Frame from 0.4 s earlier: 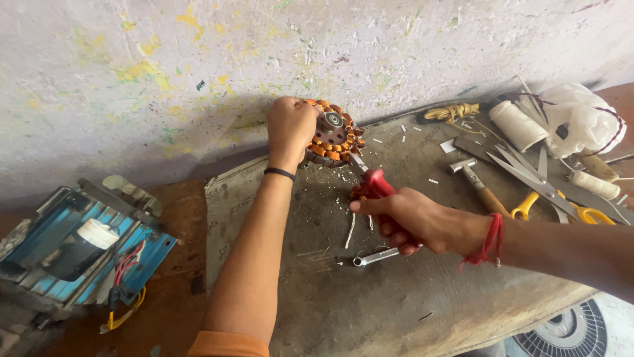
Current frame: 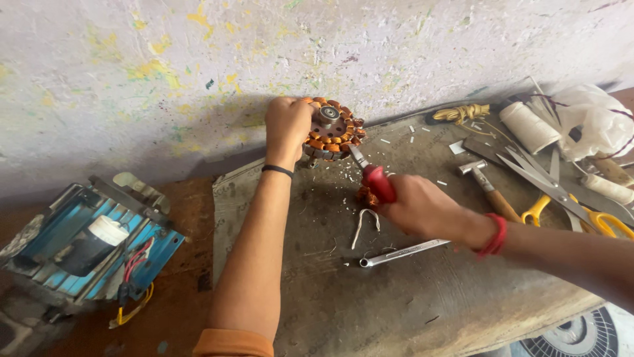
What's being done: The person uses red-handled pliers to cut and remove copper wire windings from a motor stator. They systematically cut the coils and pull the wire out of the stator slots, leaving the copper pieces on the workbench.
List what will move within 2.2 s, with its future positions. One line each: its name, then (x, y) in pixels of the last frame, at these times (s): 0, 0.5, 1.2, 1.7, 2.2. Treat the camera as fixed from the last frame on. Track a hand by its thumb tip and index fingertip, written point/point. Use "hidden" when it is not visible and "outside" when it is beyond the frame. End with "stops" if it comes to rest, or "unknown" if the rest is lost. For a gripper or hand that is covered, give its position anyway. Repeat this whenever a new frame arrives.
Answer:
red-handled pliers: (377, 182) (392, 184) (391, 186) (387, 187) (379, 181)
left hand: (309, 106)/(311, 116) (327, 106)/(320, 114) (326, 105)/(321, 116) (324, 105)/(320, 113) (313, 106)/(319, 108)
right hand: (387, 208)/(392, 206) (400, 204)/(388, 209) (403, 212)/(399, 222) (371, 220)/(395, 223) (383, 203)/(395, 191)

